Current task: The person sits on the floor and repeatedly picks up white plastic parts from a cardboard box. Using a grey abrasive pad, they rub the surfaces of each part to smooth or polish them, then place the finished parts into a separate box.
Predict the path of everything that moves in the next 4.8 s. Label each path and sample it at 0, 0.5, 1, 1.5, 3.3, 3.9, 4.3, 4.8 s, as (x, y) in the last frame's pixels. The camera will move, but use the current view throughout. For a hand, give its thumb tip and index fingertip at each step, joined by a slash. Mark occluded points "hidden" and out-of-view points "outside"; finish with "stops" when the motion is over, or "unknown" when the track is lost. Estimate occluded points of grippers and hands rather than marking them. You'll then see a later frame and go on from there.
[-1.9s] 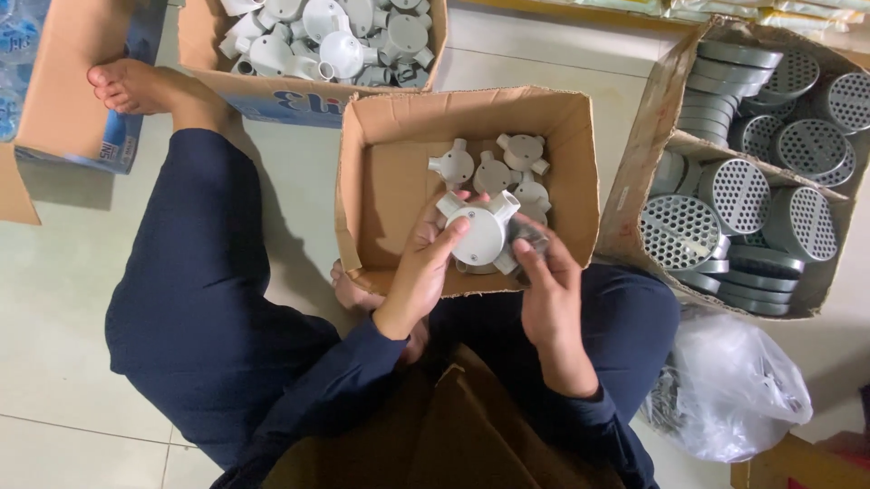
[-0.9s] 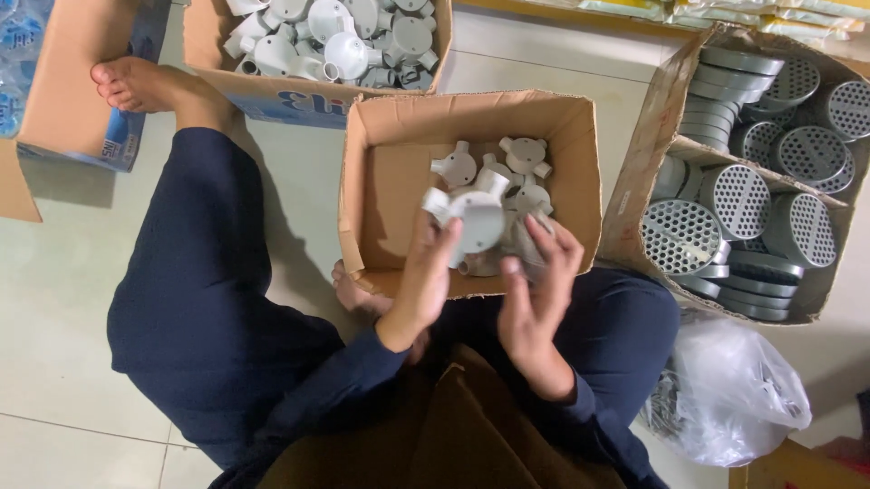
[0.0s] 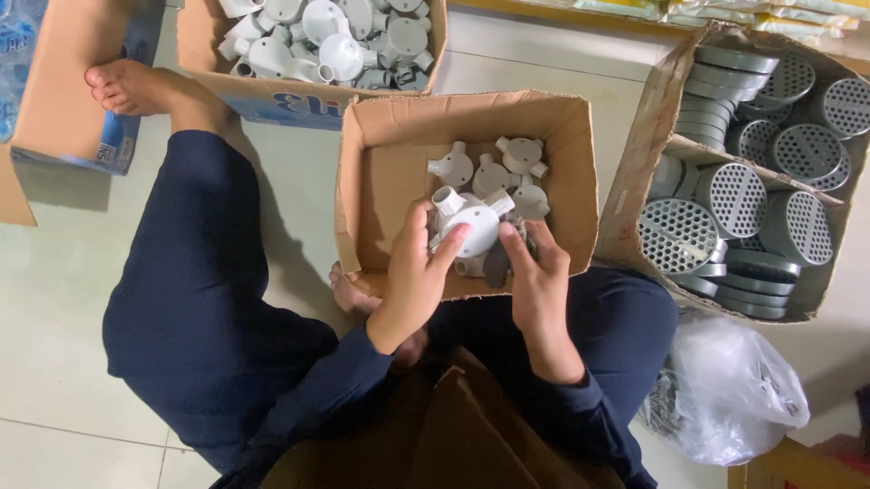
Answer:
grey abrasive pad: (500, 258) (506, 220) (477, 247) (506, 255) (536, 197) (526, 202) (470, 226) (440, 248)
white plastic junction box: (470, 230) (467, 236) (454, 219) (340, 80) (366, 27) stops
white plastic junction box: (454, 167) (454, 167) (454, 167) (454, 167) (454, 167) (454, 162) (481, 202) (462, 225)
left hand: (466, 224)/(444, 208) (478, 240)/(465, 220) (451, 222)/(451, 205) (322, 76)/(321, 72) (480, 141)/(460, 137) (466, 180)/(441, 158) (467, 180)/(478, 190) (440, 196)/(460, 204)
right hand: (502, 218)/(497, 228) (498, 238)/(484, 207) (458, 265)/(458, 232) (513, 243)/(501, 227) (544, 189)/(531, 192) (539, 188)/(526, 189) (461, 245)/(462, 217) (437, 265)/(440, 236)

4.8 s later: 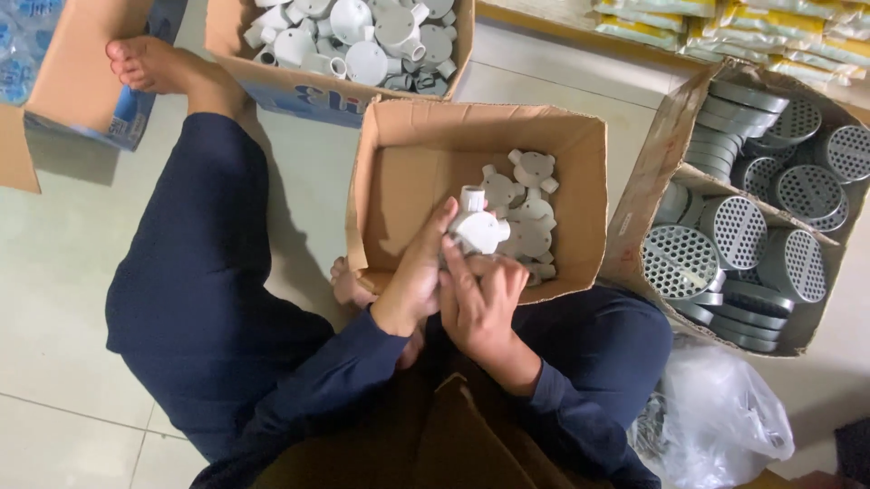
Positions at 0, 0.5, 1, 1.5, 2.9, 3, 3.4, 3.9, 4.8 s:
grey abrasive pad: (455, 251) (482, 239) (482, 236) (492, 251) (502, 232) (515, 210) (482, 273) (511, 216) (496, 214)
white plastic junction box: (477, 231) (467, 233) (470, 233) (445, 220) (464, 229) (475, 240) (483, 237) (486, 255) (464, 240)
left hand: (459, 200)/(476, 210) (461, 199)/(475, 210) (457, 206)/(472, 195) (419, 188)/(440, 180) (449, 191)/(463, 195) (472, 197)/(476, 199) (475, 200)/(492, 216) (489, 231)/(485, 217) (492, 252)/(465, 205)
right hand: (450, 268)/(457, 239) (468, 250)/(471, 218) (472, 256)/(470, 231) (482, 265)/(477, 258) (488, 245)/(487, 222) (513, 238)/(516, 208) (466, 277)/(471, 265) (540, 244)/(534, 233) (501, 235)/(488, 216)

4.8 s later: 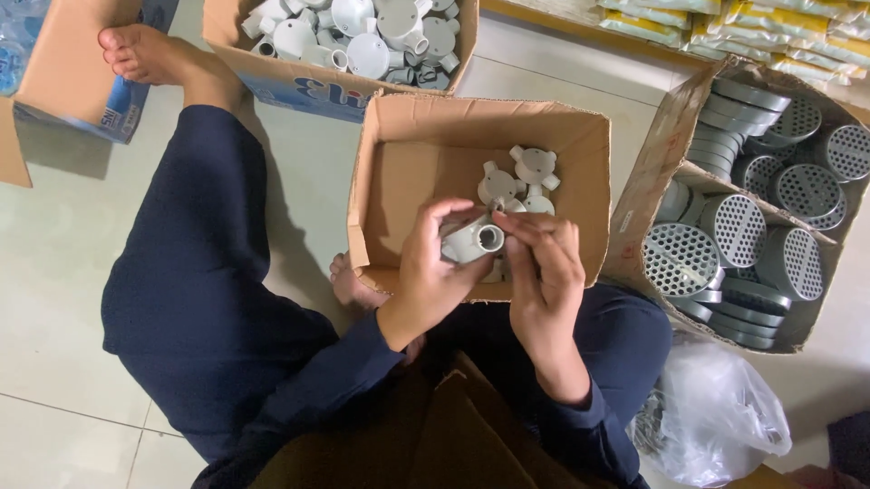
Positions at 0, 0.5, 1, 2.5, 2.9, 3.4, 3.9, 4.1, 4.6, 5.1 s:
grey abrasive pad: (506, 213) (508, 260) (545, 252) (512, 251) (510, 255) (565, 235) (563, 220) (562, 218) (552, 216) (491, 248)
white plastic junction box: (472, 239) (467, 225) (485, 253) (469, 220) (479, 212) outside (320, 16) stops
white plastic junction box: (498, 186) (498, 186) (498, 186) (498, 186) (498, 186) (498, 186) (517, 185) (511, 184) (520, 208) (482, 243)
left hand: (500, 251)/(474, 203) (495, 251)/(467, 213) (497, 246)/(492, 232) (456, 195)/(468, 201) (482, 208)/(453, 189) (365, 25)/(336, 16) (518, 194)/(503, 169) (517, 201)/(498, 164) (511, 197)/(516, 201) (473, 213)/(495, 211)
right hand: (510, 234)/(498, 215) (480, 256)/(506, 217) (514, 254)/(535, 215) (516, 240)/(520, 227) (514, 229)/(510, 227) (570, 231)/(566, 218) (593, 212)/(558, 210) (556, 232)/(550, 214) (528, 238)/(552, 201) (478, 258)/(496, 222)

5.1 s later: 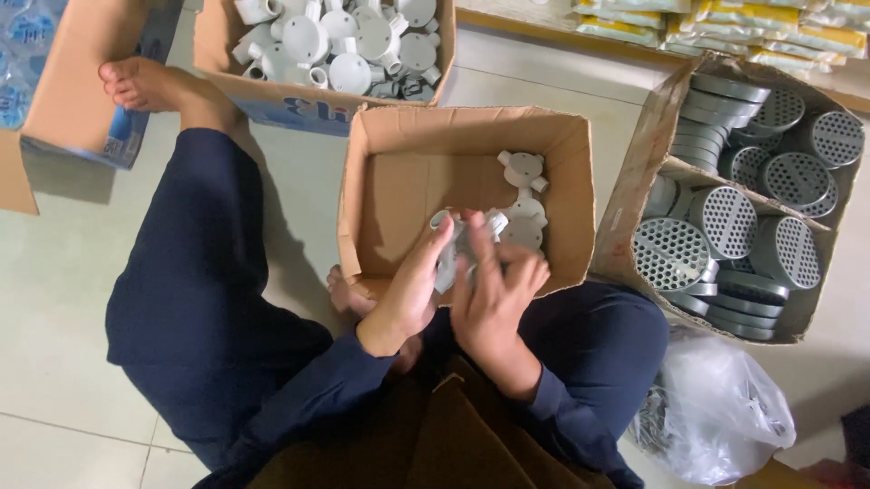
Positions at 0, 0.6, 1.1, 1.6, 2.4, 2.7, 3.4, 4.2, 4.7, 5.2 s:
grey abrasive pad: (473, 247) (436, 267) (428, 275) (449, 267) (469, 254) (490, 223) (466, 254) (486, 291) (480, 279) (509, 243)
white plastic junction box: (462, 242) (457, 245) (444, 235) (471, 243) (450, 239) (457, 250) (429, 243) (425, 242) (454, 219) (461, 239)
left hand: (452, 214)/(477, 211) (427, 214)/(471, 211) (402, 204)/(459, 203) (423, 224)/(461, 210) (434, 216)/(450, 200) (427, 219)/(462, 205) (380, 211)/(440, 204) (430, 244)/(440, 202) (463, 222)/(467, 224) (450, 231)/(483, 230)
right hand: (461, 258)/(475, 221) (439, 289)/(429, 261) (432, 293)/(417, 275) (446, 272)/(439, 254) (461, 255)/(468, 218) (482, 231)/(484, 196) (471, 263)/(472, 231) (472, 264)/(458, 270) (458, 272)/(486, 260) (498, 255)/(504, 228)

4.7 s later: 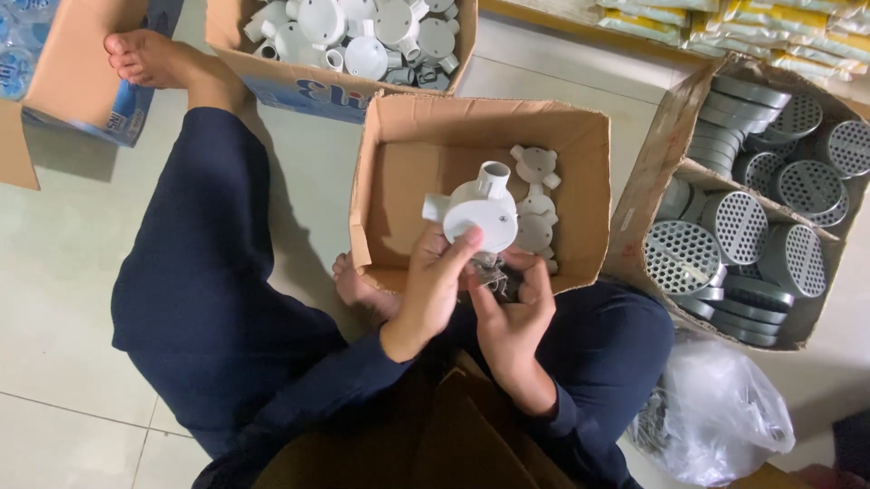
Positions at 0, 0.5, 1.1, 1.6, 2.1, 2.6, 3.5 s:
grey abrasive pad: (496, 277) (531, 243) (541, 243) (534, 232) (516, 242) (473, 262) (580, 225)
white plastic junction box: (480, 217) (482, 236) (492, 233) (487, 230) (475, 223) (459, 214) outside
left hand: (486, 220)/(488, 222) (469, 227)/(500, 228) (494, 251)/(481, 213) (479, 237)/(476, 212) (469, 241)/(460, 217) (447, 227)/(444, 209) outside
right hand: (473, 269)/(504, 259) (519, 255)/(527, 228) (557, 225)/(528, 210) (524, 244)/(534, 222) (508, 252)/(509, 222) (477, 267)/(478, 249) (603, 219)/(590, 207)

